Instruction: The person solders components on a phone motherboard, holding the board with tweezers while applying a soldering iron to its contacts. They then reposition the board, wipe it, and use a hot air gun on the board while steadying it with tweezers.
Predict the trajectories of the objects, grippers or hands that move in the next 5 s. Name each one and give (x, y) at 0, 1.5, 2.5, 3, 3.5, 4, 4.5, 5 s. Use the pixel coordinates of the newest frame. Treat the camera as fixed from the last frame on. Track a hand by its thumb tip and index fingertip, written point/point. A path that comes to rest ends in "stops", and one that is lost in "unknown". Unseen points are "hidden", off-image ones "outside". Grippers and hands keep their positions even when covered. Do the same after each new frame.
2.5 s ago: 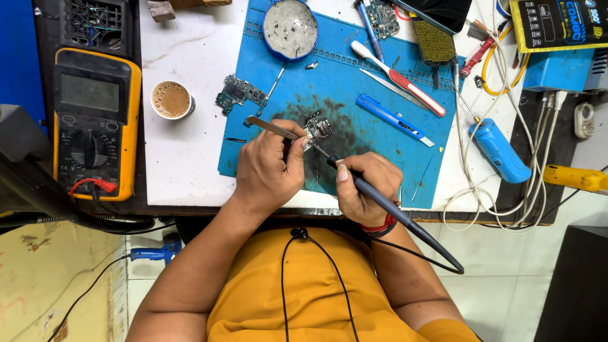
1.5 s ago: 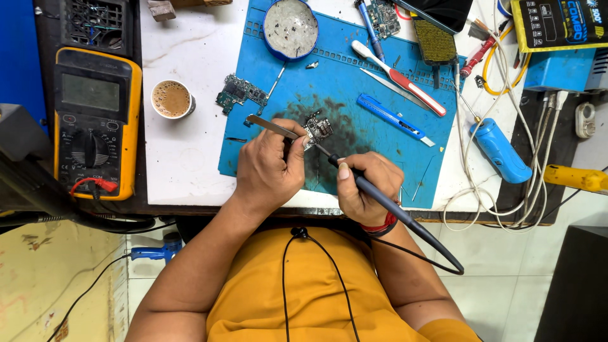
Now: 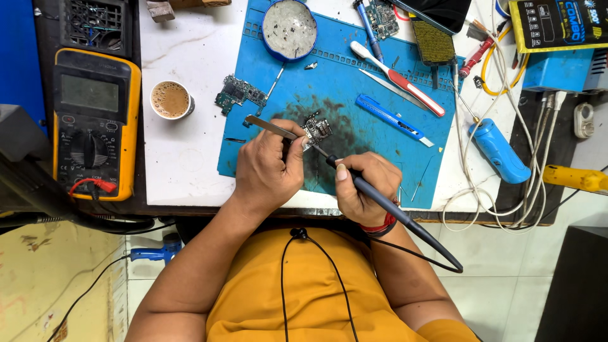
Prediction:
small phone motherboard with metal shield: (315, 130) (314, 136) (311, 142) stops
metal tweezers: (275, 128) (260, 139) (273, 137) (279, 137) stops
grey-blue soldering iron: (377, 196) (348, 185) (375, 184) (392, 191) (389, 191) stops
right hand: (342, 165)/(344, 165) (330, 151)/(331, 136) (343, 158)/(359, 145) (355, 158)/(357, 162) stops

